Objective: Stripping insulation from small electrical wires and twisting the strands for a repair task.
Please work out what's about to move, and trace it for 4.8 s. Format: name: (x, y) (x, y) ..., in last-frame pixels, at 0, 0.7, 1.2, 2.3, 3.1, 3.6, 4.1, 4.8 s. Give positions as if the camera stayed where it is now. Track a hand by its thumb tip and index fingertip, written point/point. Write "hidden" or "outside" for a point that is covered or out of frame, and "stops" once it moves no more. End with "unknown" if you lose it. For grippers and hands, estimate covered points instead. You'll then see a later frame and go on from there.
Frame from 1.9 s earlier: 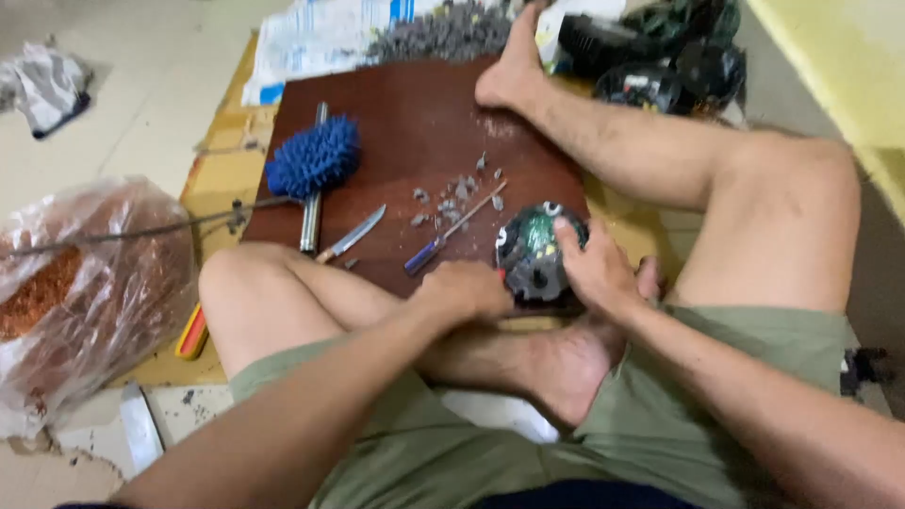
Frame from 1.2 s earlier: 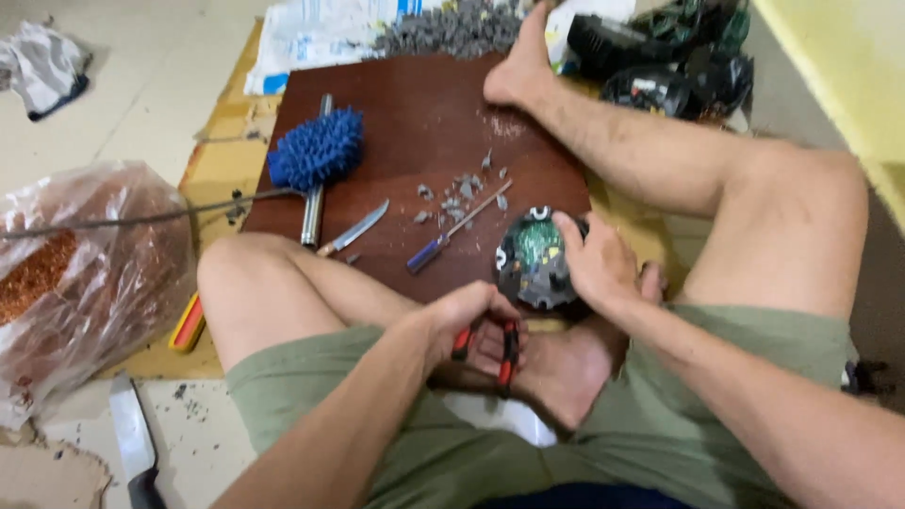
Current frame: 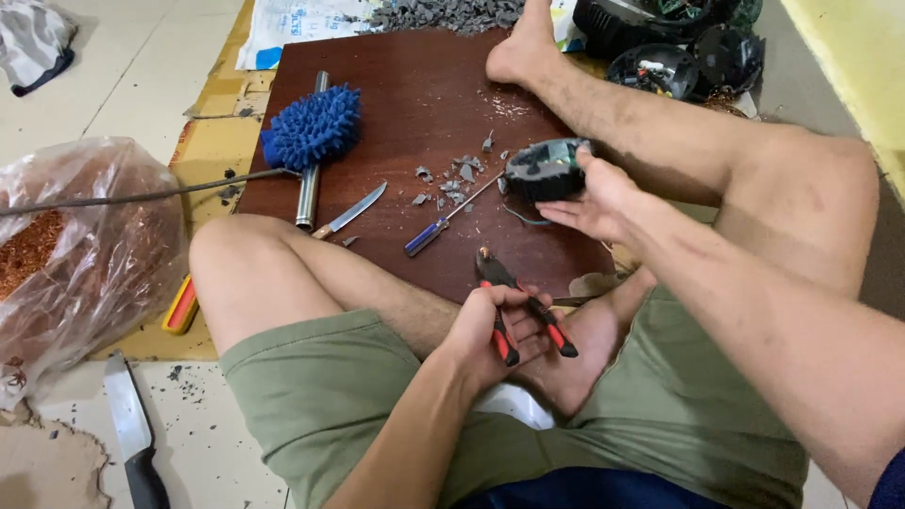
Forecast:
red and black pliers: (508, 296) (528, 265) (528, 261) (519, 277) (520, 281) (524, 290) (526, 292) (519, 297)
small copper wire coil: (484, 253) (546, 220) (575, 209) (578, 258) (563, 273) (559, 274) (559, 281) (553, 286)
left hand: (522, 297)/(528, 289) (518, 307)/(507, 294) (508, 300)/(503, 289) (504, 298)/(496, 271) (505, 307)/(506, 260) (518, 313)/(501, 292) (524, 313)/(506, 288) (511, 325)/(504, 296)
right hand: (585, 143)/(579, 174) (550, 224)/(547, 227) (578, 208)/(577, 214) (581, 250)/(579, 254) (564, 270)/(569, 264) (572, 243)/(570, 258) (561, 272)/(565, 267) (555, 279)/(562, 272)

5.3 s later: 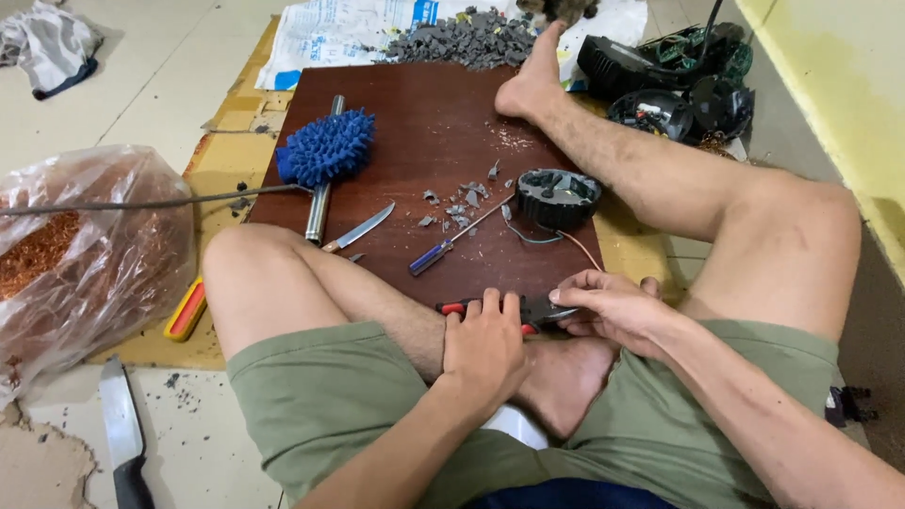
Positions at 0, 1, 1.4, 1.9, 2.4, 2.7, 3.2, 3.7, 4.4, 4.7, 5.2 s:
left hand: (515, 346)/(506, 305) (515, 340)/(507, 304) (516, 340)/(508, 306) (518, 346)/(508, 312) (516, 342)/(508, 306) (515, 344)/(507, 308) (515, 347)/(504, 310) (520, 341)/(506, 310) (511, 318)/(505, 301) stops
right hand: (552, 296)/(559, 291) (551, 298)/(560, 296) (552, 300)/(558, 299) (550, 306)/(556, 306) (551, 302)/(555, 300) (548, 303)/(552, 299) (553, 305)/(552, 306) (556, 305)/(555, 302) (562, 286)/(563, 283) (561, 284)/(564, 281) (560, 277)/(564, 277)

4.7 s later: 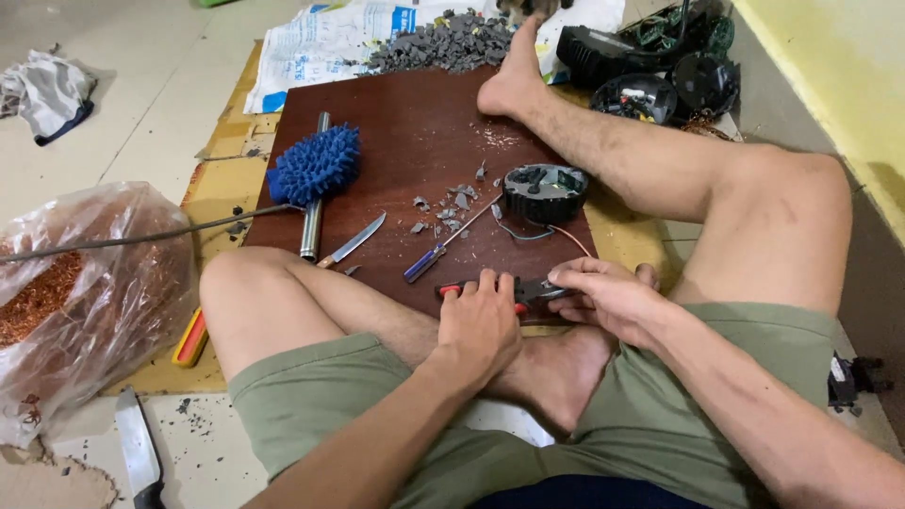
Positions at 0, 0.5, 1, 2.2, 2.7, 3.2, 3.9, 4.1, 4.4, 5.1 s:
red and black pliers: (515, 294) (517, 295) (481, 245) (487, 240) (504, 269) (496, 266) (482, 258) (495, 268) (504, 280) (529, 270)
small copper wire coil: (546, 284) (545, 282) (461, 189) (475, 190) (538, 262) (541, 282) (568, 249) (564, 248) (554, 253) (573, 240)
left hand: (505, 312)/(500, 287) (504, 316)/(500, 298) (509, 244)/(495, 246) (509, 261)/(500, 259) (487, 283)/(489, 262) (474, 276)/(489, 249) (475, 282)/(458, 277) (487, 291)/(473, 286) (495, 300)/(482, 285) (527, 281)/(501, 288)
right hand: (550, 277)/(554, 273) (548, 270)/(554, 269) (466, 333)/(494, 267) (487, 327)/(486, 284) (554, 238)/(541, 266) (540, 269)/(533, 284) (570, 254)/(573, 242) (565, 252)/(569, 245) (557, 260)/(559, 250) (578, 244)/(579, 237)

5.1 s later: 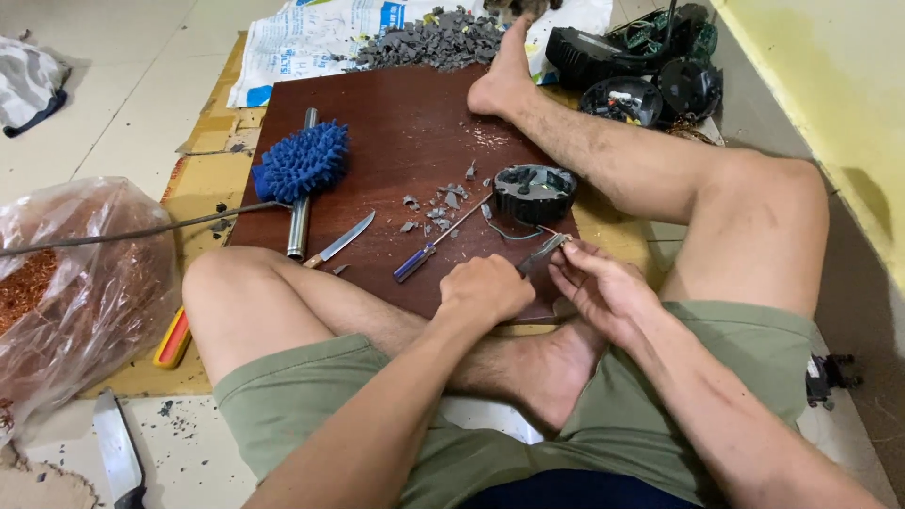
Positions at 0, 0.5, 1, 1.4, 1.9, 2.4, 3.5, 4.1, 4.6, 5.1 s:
red and black pliers: (520, 270) (502, 275) (494, 275) (498, 285) (501, 287) (501, 289) (500, 301) (501, 304) (501, 305) (499, 282)
small copper wire coil: (564, 240) (558, 252) (548, 262) (534, 280) (535, 282) (534, 285) (528, 288) (528, 290) (529, 293) (524, 257)
left hand: (519, 281)/(492, 288) (500, 291)/(479, 274) (474, 275)/(475, 269) (487, 289)/(484, 277) (489, 291)/(489, 278) (488, 298)/(486, 280) (485, 303)/(482, 295) (495, 318)/(482, 297) (498, 325)/(485, 298) (490, 298)/(479, 283)
right hand: (568, 244)/(570, 238) (563, 254)/(565, 242) (559, 254)/(553, 262) (542, 271)/(550, 274) (540, 279)/(547, 278) (539, 279)/(548, 277) (533, 273)/(543, 279) (530, 285)/(539, 281) (531, 288)/(540, 285) (567, 231)/(548, 267)

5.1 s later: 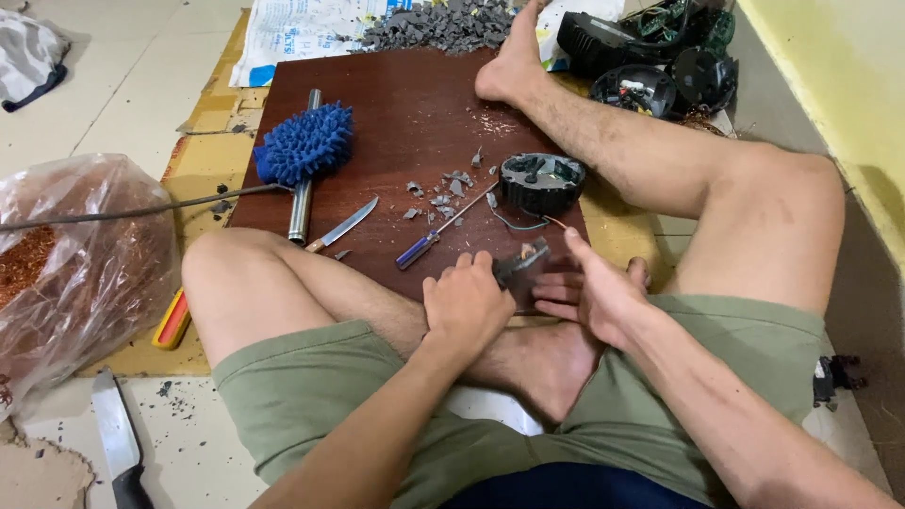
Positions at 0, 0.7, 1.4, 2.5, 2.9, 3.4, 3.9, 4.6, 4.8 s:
red and black pliers: (502, 274) (496, 284) (501, 291) (493, 226) (499, 232) (512, 226) (501, 297) (433, 260) (426, 258)
small copper wire coil: (529, 250) (530, 276) (532, 278) (481, 174) (482, 187) (533, 179) (535, 291) (513, 291) (506, 291)
blue-handled screwdriver: (436, 233) (436, 233) (436, 233) (436, 233) (436, 233) (436, 233) (436, 233) (421, 227) (419, 223)
left hand: (493, 291)/(482, 275) (489, 299)/(480, 271) (485, 296)/(484, 283) (527, 226)/(494, 237) (527, 237)/(503, 253) (519, 237)/(503, 241) (488, 306)/(489, 281) (447, 270)/(432, 241) (500, 283)/(488, 271)
right hand: (573, 224)/(553, 260) (534, 265)/(534, 279) (529, 267)/(529, 284) (470, 314)/(492, 281) (488, 316)/(510, 289) (484, 313)/(491, 274) (534, 280)/(529, 283) (525, 280)/(528, 276) (503, 293)/(506, 283)

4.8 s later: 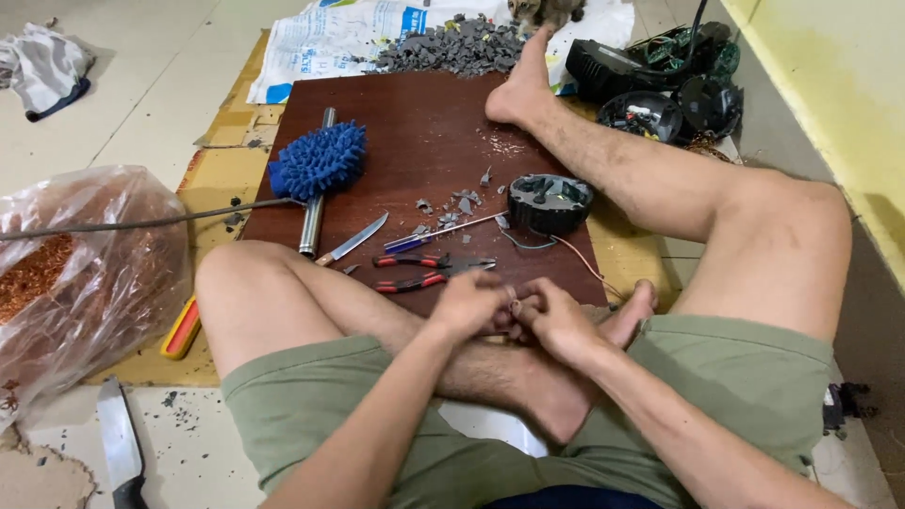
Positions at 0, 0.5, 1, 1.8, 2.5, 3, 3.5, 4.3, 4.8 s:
left hand: (509, 296)/(497, 284) (507, 323)/(501, 298) (499, 301)/(502, 290) (506, 313)/(502, 300) (509, 294)/(512, 321) (501, 299)/(503, 302) (501, 294)/(502, 299) (508, 300)/(507, 301) (511, 306)/(506, 300)

